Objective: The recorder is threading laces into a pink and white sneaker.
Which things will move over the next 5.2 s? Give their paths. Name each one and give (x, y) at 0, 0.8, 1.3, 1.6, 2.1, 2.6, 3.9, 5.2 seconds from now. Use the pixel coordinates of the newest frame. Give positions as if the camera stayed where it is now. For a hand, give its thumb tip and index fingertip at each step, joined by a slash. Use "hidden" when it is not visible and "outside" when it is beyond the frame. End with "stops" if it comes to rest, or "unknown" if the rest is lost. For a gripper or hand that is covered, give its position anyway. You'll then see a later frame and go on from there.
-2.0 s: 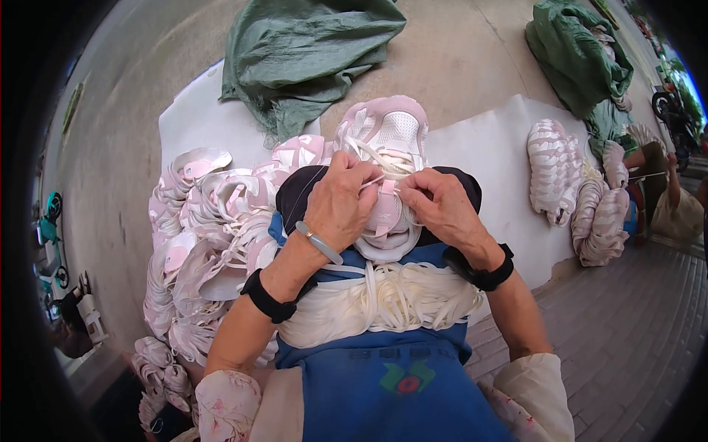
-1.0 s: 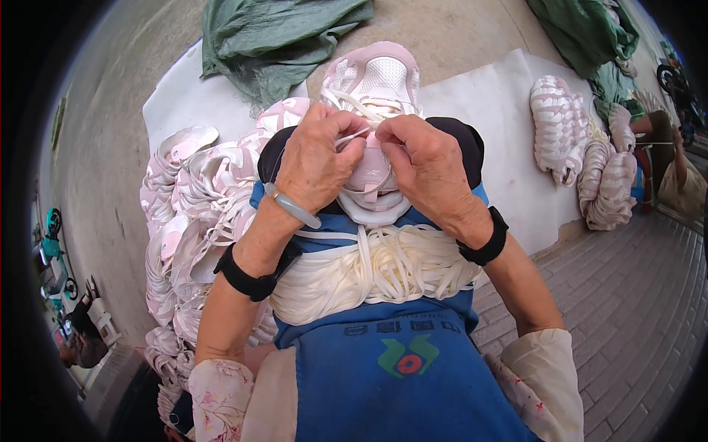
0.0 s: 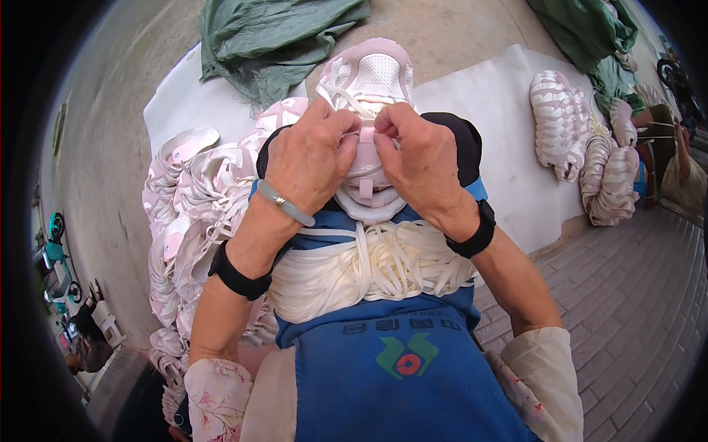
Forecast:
white shoelace: (363, 108) (369, 114) (374, 127) (370, 128) (370, 122) (372, 123) (358, 121) (366, 118)
left hand: (351, 137)/(350, 129) (280, 130)/(271, 158) (58, 241)/(58, 242) (84, 202)/(87, 187) (289, 103)/(298, 105) (354, 119)/(346, 110) (335, 160)/(326, 154) (355, 131)/(355, 124)
right hand: (383, 135)/(384, 126) (316, 224)/(324, 206) (588, 145)/(576, 163) (504, 136)/(510, 139) (385, 133)/(391, 128) (398, 119)/(410, 126) (366, 136)/(376, 134) (376, 140)/(378, 124)

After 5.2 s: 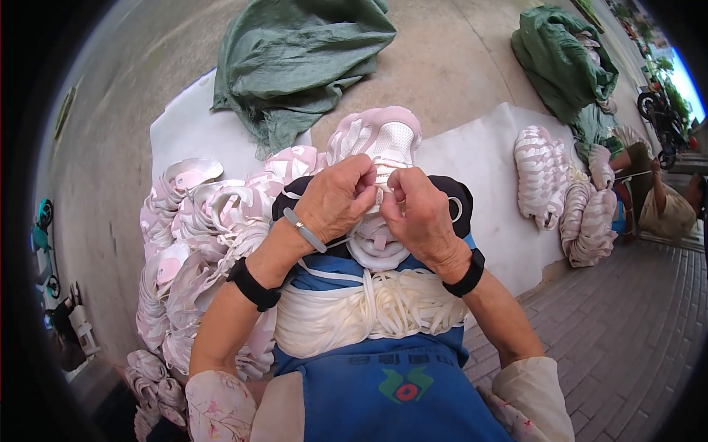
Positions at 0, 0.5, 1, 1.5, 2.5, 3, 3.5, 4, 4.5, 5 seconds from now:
left hand: (372, 187)/(372, 181) (368, 185)/(374, 180) (372, 189)/(372, 187) (372, 189)/(362, 191) (360, 208)/(336, 215) (258, 153)/(240, 175) (99, 185)/(100, 193) (175, 167)/(192, 149) (335, 210)/(337, 206) (335, 204)/(330, 200)
right hand: (390, 197)/(393, 184) (386, 202)/(389, 202) (393, 193)/(396, 187) (407, 212)/(414, 192) (443, 224)/(446, 206) (419, 216)/(423, 202) (401, 222)/(397, 197) (427, 218)/(427, 208) (436, 226)/(439, 222) (438, 250)/(442, 246)

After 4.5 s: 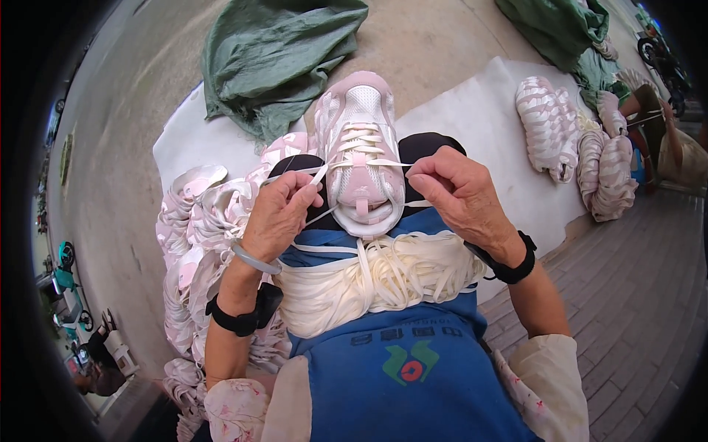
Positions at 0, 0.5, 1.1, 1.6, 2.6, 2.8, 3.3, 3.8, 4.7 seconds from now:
left hand: (314, 186)/(319, 182) (315, 180)/(313, 178) (323, 161)/(320, 165) (326, 162)/(324, 167) (327, 159)/(321, 163) (328, 156)/(321, 157) (334, 183)/(328, 156) (326, 171)/(331, 150) (335, 169)/(340, 157)
right hand: (417, 184)/(421, 179) (431, 211)/(434, 206) (399, 162)/(402, 160) (402, 172)/(408, 170) (401, 154)/(410, 155) (400, 163)/(408, 164) (388, 172)/(399, 161) (396, 173)/(397, 158) (351, 191)/(353, 181)

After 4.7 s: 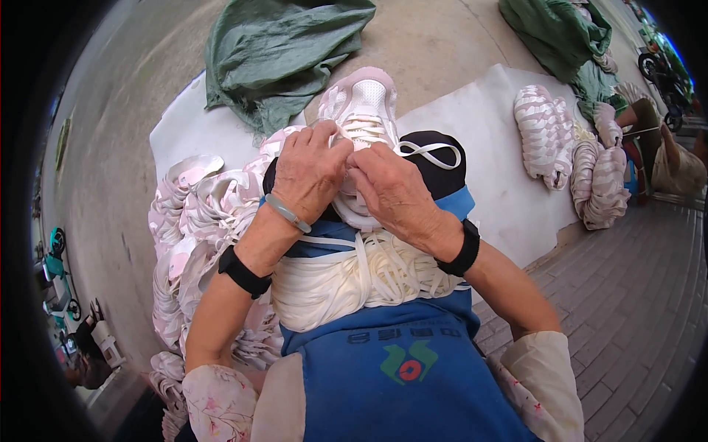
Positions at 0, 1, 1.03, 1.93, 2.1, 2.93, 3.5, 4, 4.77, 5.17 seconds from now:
white shoelace: (366, 133) (363, 132) (363, 131) (358, 141) (360, 141) stops
left hand: (338, 160)/(343, 149) (339, 160)/(340, 146) (338, 161)/(337, 146) (334, 163)/(329, 157) (343, 196)/(344, 198) (273, 199)/(280, 215) (191, 163)/(193, 191) (298, 205)/(298, 194) (319, 169)/(316, 165) (326, 161)/(321, 160)
right hand: (353, 183)/(356, 172) (352, 168)/(350, 157) (351, 167)/(350, 155) (383, 193)/(385, 193) (365, 237)/(367, 237) (416, 217)/(421, 230) (435, 188)/(431, 184) (420, 183)/(416, 176) (409, 174)/(413, 173) (409, 175)/(411, 174)

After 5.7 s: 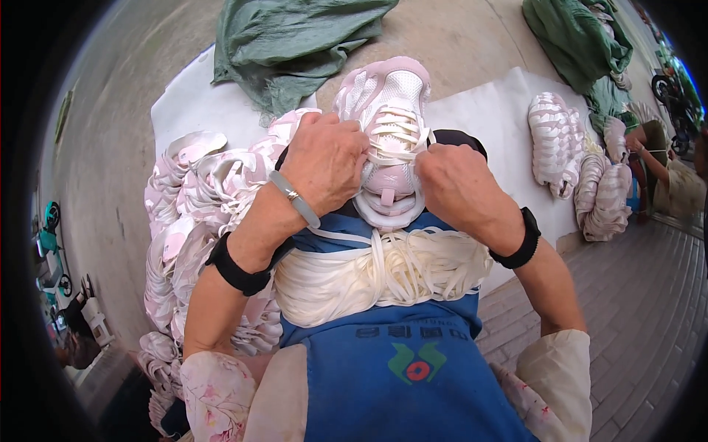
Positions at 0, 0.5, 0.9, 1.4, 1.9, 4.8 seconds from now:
pink and white sneaker upper with laces: (393, 141) (391, 144) (391, 144) (399, 145) (401, 137) (401, 154)
left hand: (364, 153)/(357, 154) (361, 184)/(354, 150) (348, 163)/(357, 145) (371, 167)/(381, 159) (399, 146)/(392, 145) unknown
right hand: (424, 178)/(433, 179) (433, 175)/(434, 171) (419, 178)/(428, 172) (417, 186)/(422, 165) (397, 185)/(402, 174) unknown

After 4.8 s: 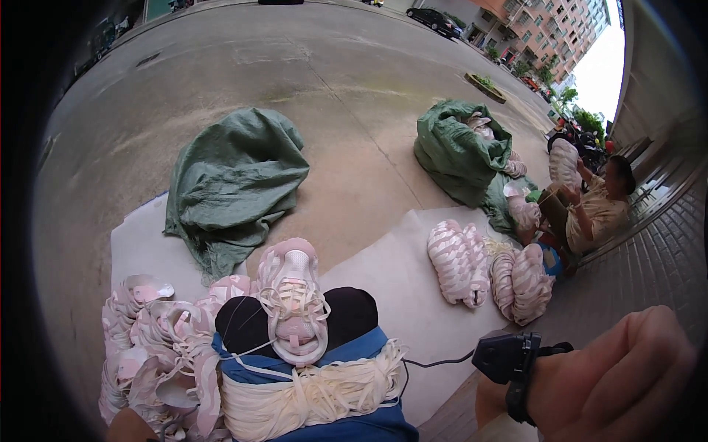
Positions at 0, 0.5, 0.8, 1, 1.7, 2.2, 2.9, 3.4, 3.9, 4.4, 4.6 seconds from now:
pink and white sneaker upper with laces: (294, 303) (294, 303) (294, 303) (294, 303) (294, 303) (294, 303) (295, 296) (296, 311) (290, 306) (276, 298) (268, 293)
white shoelace: (294, 296) (294, 296) (294, 296) (294, 296) (294, 296) (294, 296) (294, 296) (292, 306) (283, 304) (272, 302) (257, 307)
unlaced pink and white sneaker upper: (184, 383) (184, 383) (184, 383) (184, 383) (184, 383) (184, 383) (184, 383) (184, 383) (158, 352) (171, 366) (171, 366)
right hand: (590, 348)/(602, 335) (591, 353)/(595, 347) (602, 333)/(602, 333) (607, 335)/(605, 336) (613, 347)/(603, 354) (391, 316)/(384, 299) (325, 263)/(325, 286) (325, 305)/(331, 305) (309, 289)/(302, 286) (292, 265)/(284, 264) (270, 283)/(263, 265)

